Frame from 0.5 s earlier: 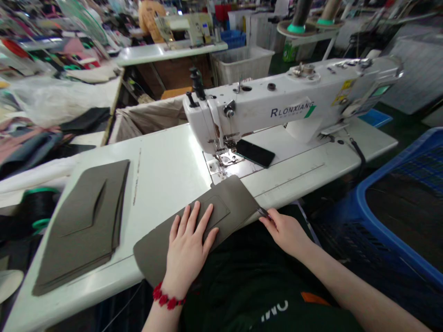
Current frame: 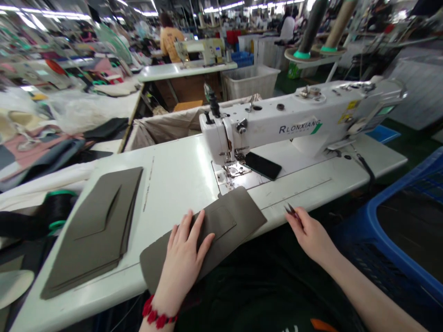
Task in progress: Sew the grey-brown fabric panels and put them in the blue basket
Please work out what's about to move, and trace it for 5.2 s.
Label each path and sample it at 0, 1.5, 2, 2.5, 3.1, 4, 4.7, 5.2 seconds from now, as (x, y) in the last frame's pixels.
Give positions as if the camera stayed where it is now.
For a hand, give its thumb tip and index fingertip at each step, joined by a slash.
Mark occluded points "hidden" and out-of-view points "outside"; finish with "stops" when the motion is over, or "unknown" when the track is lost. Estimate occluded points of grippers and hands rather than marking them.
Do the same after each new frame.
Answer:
grey-brown fabric panel: (204, 235) hidden hidden (93, 227) stops
grey-brown fabric panel: hidden (426, 237) outside (242, 236) (218, 227) (224, 218) (222, 216) (220, 208)
small thread snips: (293, 214) (427, 240) outside (271, 199) (237, 191) stops
right hand: (288, 219)/(290, 222) (416, 246)/(426, 245) outside (264, 201)/(265, 206) (244, 190)/(230, 183) stops

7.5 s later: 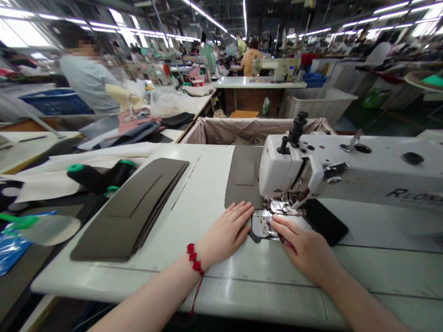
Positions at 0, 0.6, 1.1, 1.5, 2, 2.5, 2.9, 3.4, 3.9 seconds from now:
grey-brown fabric panel: (246, 172) (246, 173) (245, 172) (249, 174) (216, 243) (225, 293) (229, 291) (229, 294) (230, 283)
small thread snips: (276, 236) (276, 236) (276, 235) (278, 232) (330, 321) outside outside outside outside
left hand: (250, 229)/(258, 210) (250, 229)/(258, 210) (250, 229)/(257, 209) (252, 230)/(255, 207) (222, 249)/(222, 220) (236, 305)/(258, 278) (270, 325)/(279, 296) outside (229, 283)/(223, 239)
right hand: (286, 240)/(270, 223) (286, 240)/(270, 223) (286, 239)/(270, 223) (285, 240)/(272, 225) (338, 331)/(316, 290) outside outside outside outside/(334, 324)

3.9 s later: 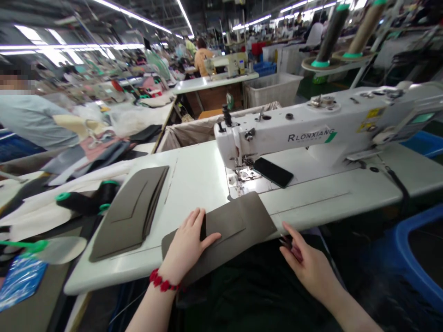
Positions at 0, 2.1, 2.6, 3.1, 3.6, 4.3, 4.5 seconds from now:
grey-brown fabric panel: (220, 232) hidden (126, 211) stops
grey-brown fabric panel: hidden outside (234, 252) (221, 224) (228, 218) stops
small thread snips: (289, 244) outside (258, 210) (245, 195) stops
left hand: (218, 230)/(207, 206) (293, 271)/(291, 239) (224, 233)/(212, 214) (227, 212)/(226, 191) (234, 209)/(235, 187) stops
right hand: (285, 248)/(285, 227) outside (257, 210)/(254, 210) (253, 195)/(239, 186) stops

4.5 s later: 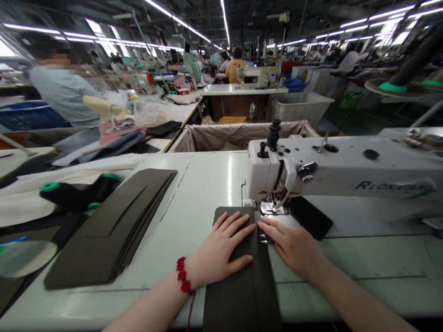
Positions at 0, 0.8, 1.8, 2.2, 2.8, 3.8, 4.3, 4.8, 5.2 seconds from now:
grey-brown fabric panel: (239, 270) (241, 252) (239, 213) (236, 198) (234, 181) (233, 179) (234, 179) (218, 229) (208, 287)
small thread snips: (267, 240) (268, 238) (268, 238) (267, 237) (268, 238) (269, 238) (269, 238) (269, 237) (371, 308)
left hand: (252, 260)/(257, 226) (247, 248)/(258, 235) (244, 241)/(256, 229) (244, 240)/(256, 228) (247, 239)/(252, 214) (247, 240)/(250, 213) (247, 239)/(246, 209) (226, 224)/(219, 203) (218, 317)/(228, 278)
right hand: (277, 239)/(259, 223) (277, 238)/(260, 222) (278, 239)/(261, 222) (278, 239)/(261, 222) (277, 239)/(261, 223) (278, 239)/(261, 223) (278, 239)/(261, 223) (276, 240)/(261, 224) (352, 302)/(338, 284)

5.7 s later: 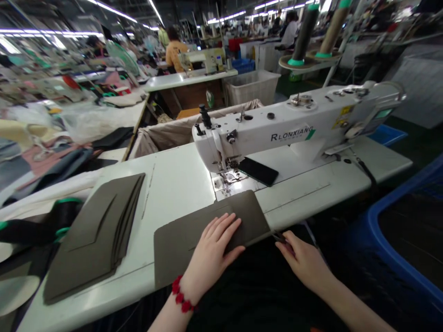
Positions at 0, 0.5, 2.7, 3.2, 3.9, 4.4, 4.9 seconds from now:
grey-brown fabric panel: (210, 235) (205, 238) hidden hidden (94, 231) stops
grey-brown fabric panel: hidden hidden hidden (442, 250) (278, 238) (215, 248) (219, 227)
small thread snips: (282, 240) (292, 234) outside outside (332, 224) (233, 199) (236, 202)
right hand: (280, 244)/(283, 247) (282, 235)/(282, 228) (429, 223)/(425, 223) (441, 267)/outside (316, 222)/(317, 226) (239, 201)/(227, 194) (242, 201)/(228, 192)

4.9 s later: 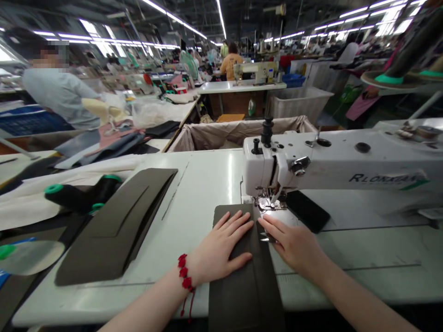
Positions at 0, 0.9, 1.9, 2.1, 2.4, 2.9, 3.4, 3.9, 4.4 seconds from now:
grey-brown fabric panel: (242, 267) (242, 261) (239, 243) (238, 235) (237, 221) (234, 201) (231, 184) (230, 180) (230, 177)
left hand: (250, 257)/(256, 223) (250, 254)/(255, 222) (245, 243)/(255, 230) (245, 242)/(255, 229) (244, 241)/(255, 229) (244, 241)/(254, 227) (244, 236)/(252, 219) unknown

